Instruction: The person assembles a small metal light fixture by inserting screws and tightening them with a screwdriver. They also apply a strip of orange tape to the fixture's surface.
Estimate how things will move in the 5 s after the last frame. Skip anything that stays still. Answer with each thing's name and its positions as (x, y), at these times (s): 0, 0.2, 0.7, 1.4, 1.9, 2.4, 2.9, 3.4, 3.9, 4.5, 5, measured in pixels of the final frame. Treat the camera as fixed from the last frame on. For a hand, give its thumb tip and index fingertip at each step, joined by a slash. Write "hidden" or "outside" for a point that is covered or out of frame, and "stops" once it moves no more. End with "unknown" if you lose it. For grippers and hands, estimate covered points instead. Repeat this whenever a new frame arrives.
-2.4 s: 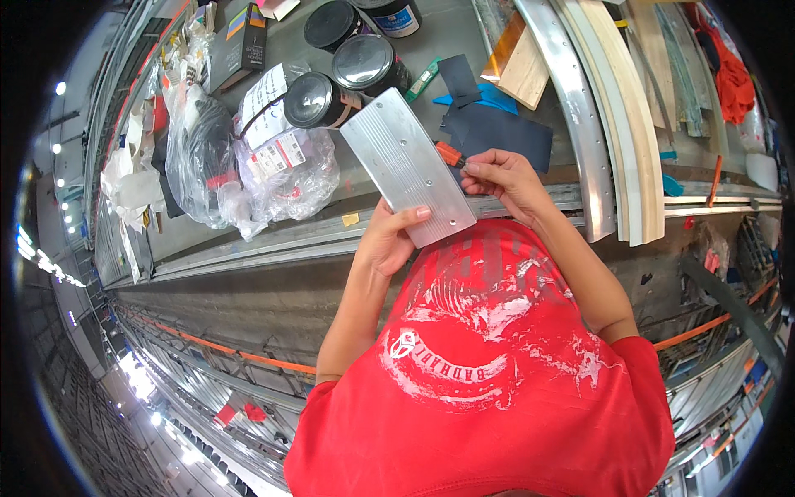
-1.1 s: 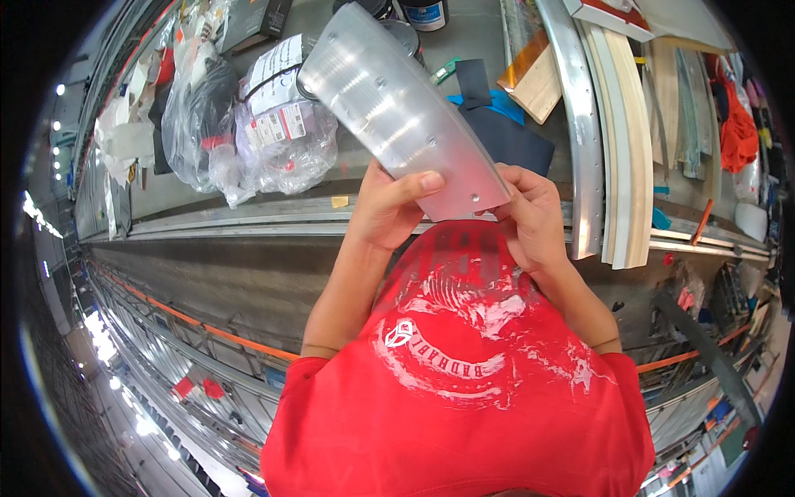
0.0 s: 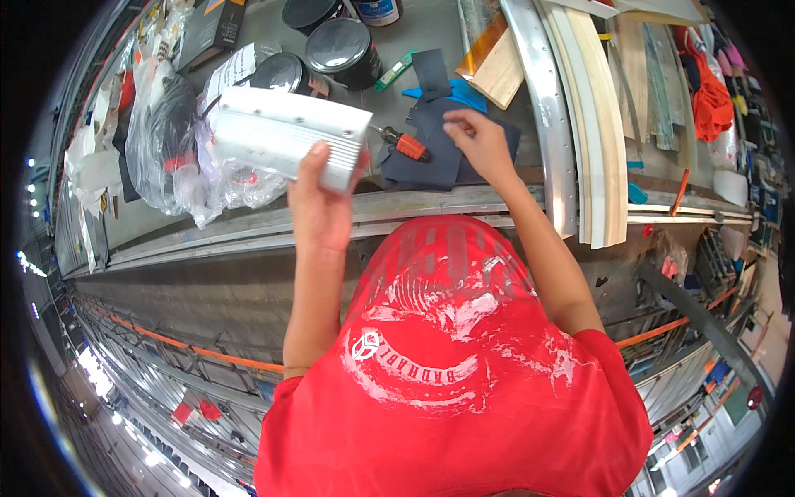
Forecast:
ribbed aluminium holder: (292, 134) (269, 140) (279, 125) (262, 133) (268, 143) (272, 140) (255, 162) (233, 155) (302, 200) (360, 193) (366, 193)
small metal screw: hidden (410, 119) (405, 103) (393, 123) (400, 125) (409, 133) (399, 140) (393, 133) (400, 130) (405, 128) (406, 134)
left hand: (318, 146)/(324, 133) (305, 148)/(290, 131) (332, 139)/(308, 120) (357, 142)/(321, 120) (362, 146)/(321, 122) (370, 154)/(329, 127) (343, 159)/(301, 129) (320, 152)/(276, 123) (354, 144)/(326, 129) (384, 149)/(363, 127) (394, 156)/(377, 132)
right hand: (448, 130)/(445, 125) (421, 127)/(422, 121) (407, 107)/(408, 106) (399, 130)/(407, 116) (400, 131)/(412, 118) (404, 145)/(422, 128) (397, 154)/(401, 133) (394, 171)/(397, 146) (385, 140)/(397, 124) (406, 137)/(415, 122) (410, 136)/(404, 146)

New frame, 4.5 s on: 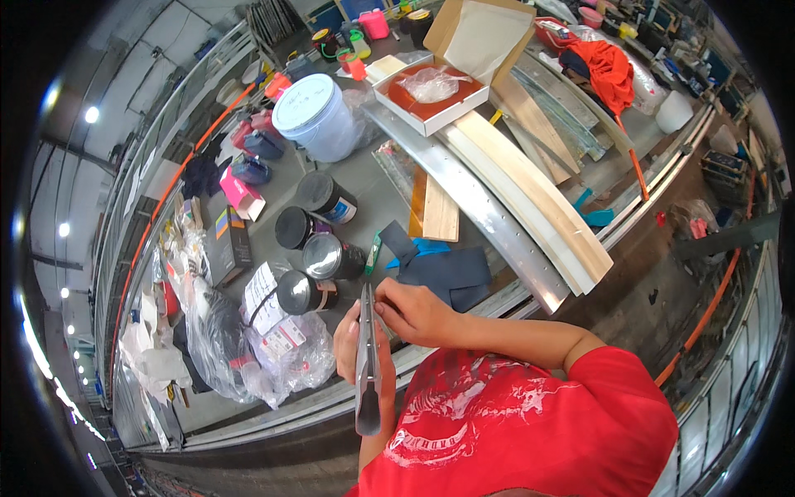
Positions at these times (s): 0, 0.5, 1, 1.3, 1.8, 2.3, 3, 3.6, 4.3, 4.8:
ribbed aluminium holder: (368, 354) (375, 353) (374, 357) (360, 353) (373, 345) (334, 310) (349, 351) (265, 372) (247, 384) (251, 383)
small metal screw: (375, 306) (381, 307) (386, 307) hidden hidden hidden (391, 303) (301, 319) (280, 319) (285, 317)
left hand: (374, 322)/(350, 316) (384, 322)/(363, 314) (384, 328)/(366, 319) (388, 328)/(375, 321) (397, 321)/(383, 314) (374, 313)/(353, 304) (387, 320)/(366, 309) (303, 341)/(269, 343) (283, 339)/(247, 339) (288, 338)/(252, 338)
right hand: (381, 310)/(381, 298) (387, 305)/(389, 312) (391, 310)/(398, 315) (390, 313)/(394, 313) (401, 308)/(403, 312) (423, 291)/(423, 286) (393, 300)/(399, 298) (416, 317)/(408, 299) (437, 326)/(410, 306) (441, 326)/(417, 305)

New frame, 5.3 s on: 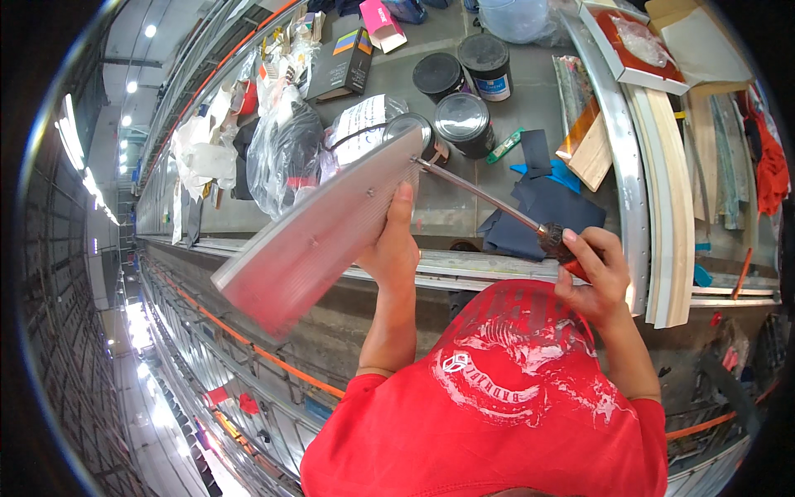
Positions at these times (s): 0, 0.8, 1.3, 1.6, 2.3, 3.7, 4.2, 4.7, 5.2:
ribbed aluminium holder: (329, 230) (356, 263) (374, 294) (375, 286) (425, 164) (515, 206) (504, 206) (506, 211) (509, 211)
orange-handled screwdriver: (542, 230) (542, 263) (538, 268) (542, 268) (548, 242) (537, 217) stops
small metal screw: (414, 159) (424, 182) hidden hidden hidden hidden hidden hidden hidden
translucent orange strip: (629, 60) (629, 60) (629, 60) (629, 60) (629, 60) (629, 60) (669, 56) (674, 43) (652, 6)
left hand: (400, 188)/(353, 169) (409, 208)/(370, 189) (409, 271)/(402, 219) (438, 229)/(400, 206) (410, 165)/(420, 157) (511, 202)/(497, 197) (500, 202)/(483, 198) (502, 209)/(488, 204) (506, 210)/(489, 204)
right hand: (566, 265)/(568, 230) (567, 272)/(558, 259) (561, 271)/(545, 264) (557, 282)/(544, 277) (547, 255)/(553, 242) (692, 88)/(689, 86) (674, 80)/(680, 78) (685, 66)/(688, 64) (695, 24)/(693, 21)

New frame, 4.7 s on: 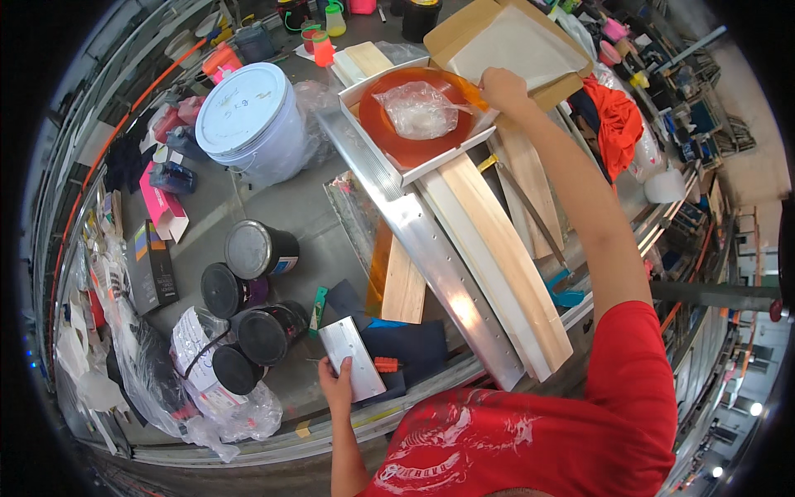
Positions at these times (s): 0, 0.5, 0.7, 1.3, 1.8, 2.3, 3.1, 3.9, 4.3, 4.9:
ribbed aluminium holder: (352, 359) (355, 357) (357, 355) (356, 350) (347, 359) (347, 359) (339, 358) (323, 411) (328, 422) (331, 414)
translucent orange strip: (462, 87) (425, 54) (378, 26) (364, 382) (409, 304) (410, 304) (413, 349) (362, 374) (366, 359) (363, 353)
left hand: (347, 359)/(334, 357) (351, 358)/(335, 355) (352, 356)/(337, 353) (353, 350)/(336, 345) (383, 381)/(362, 358) (403, 397)/(403, 385) (348, 359)/(312, 346) (313, 405)/(318, 390) (320, 417)/(316, 395) (325, 407)/(317, 386)
right hand: (482, 94)/(486, 86) (490, 32)/(485, 29) outside (451, 417)/(456, 440) (398, 444)/(388, 445) (425, 379)/(422, 368) (421, 386)/(405, 372) (355, 415)/(366, 377) (361, 411)/(373, 376) (362, 414)/(377, 374)

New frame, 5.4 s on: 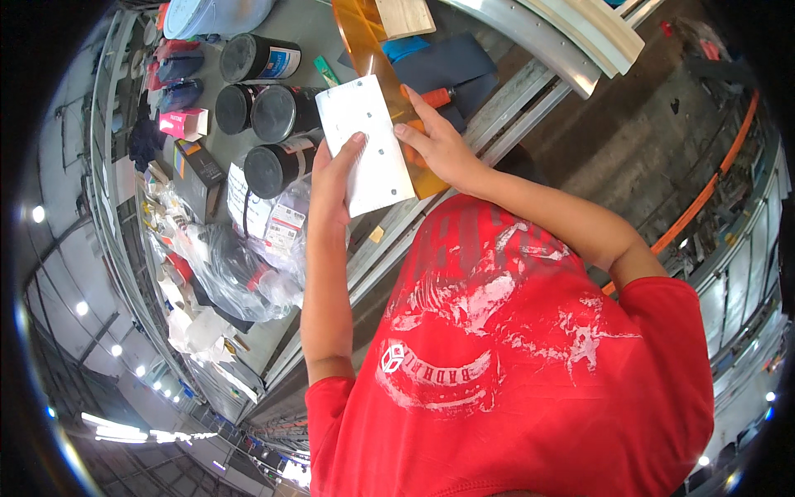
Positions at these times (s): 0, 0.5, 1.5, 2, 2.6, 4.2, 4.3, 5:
ribbed aluminium holder: (365, 145) (381, 146) (400, 146) (414, 147) (415, 147) (419, 137) stops
translucent orange strip: (383, 81) (392, 74) (399, 57) (413, 63) (419, 61) (465, 101) stops
left hand: (360, 137)/(356, 128) (377, 138)/(372, 131) (401, 143)/(365, 120) (412, 141)/(369, 118) (416, 143)/(370, 119) (409, 126)/(390, 105) stops
right hand: (397, 128)/(405, 87) (406, 120)/(409, 96) (407, 46)/(381, 64) (417, 66)/(403, 81) (382, 12)/(361, 24) (387, 31)/(374, 43) (388, 31)/(377, 43) (392, 30)/(385, 43)

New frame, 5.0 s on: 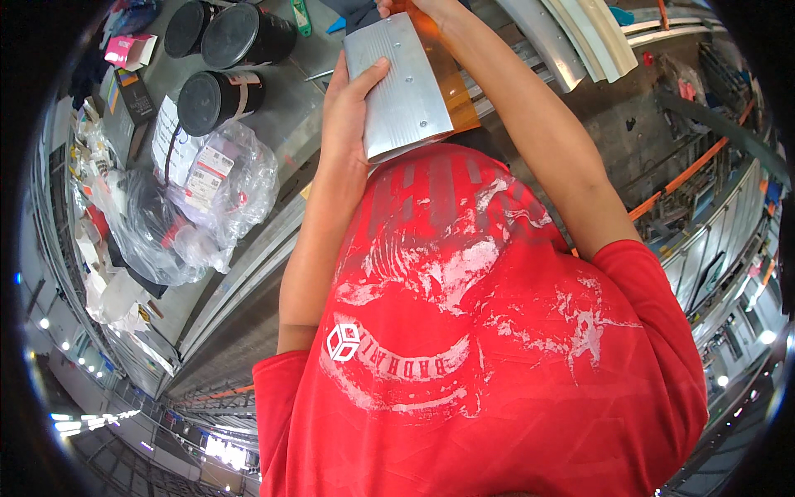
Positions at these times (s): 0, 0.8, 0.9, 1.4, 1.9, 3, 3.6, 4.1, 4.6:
ribbed aluminium holder: (397, 87) (385, 90) (384, 93) (377, 93) (379, 94) (346, 78) (381, 92) stops
translucent orange strip: (443, 68) (408, 6) (405, 8) (392, 3) (386, 13) (384, 12) (398, 10) (404, 10) (420, 70)
left hand: (387, 65)/(372, 44) (396, 86)/(366, 69) (396, 89)/(364, 71) (392, 89)/(363, 70) (369, 94)/(386, 80) (301, 43)/(372, 27) (358, 71)/(416, 53) (340, 71)/(405, 47) (390, 112)/(377, 92)
right hand: outside (425, 27)/(403, 31) (415, 40)/(399, 43) (401, 41)/(388, 45) (397, 38)/(382, 41) (423, 67)/(417, 113) (429, 122)/(429, 140) outside/(389, 5) outside/(388, 5)

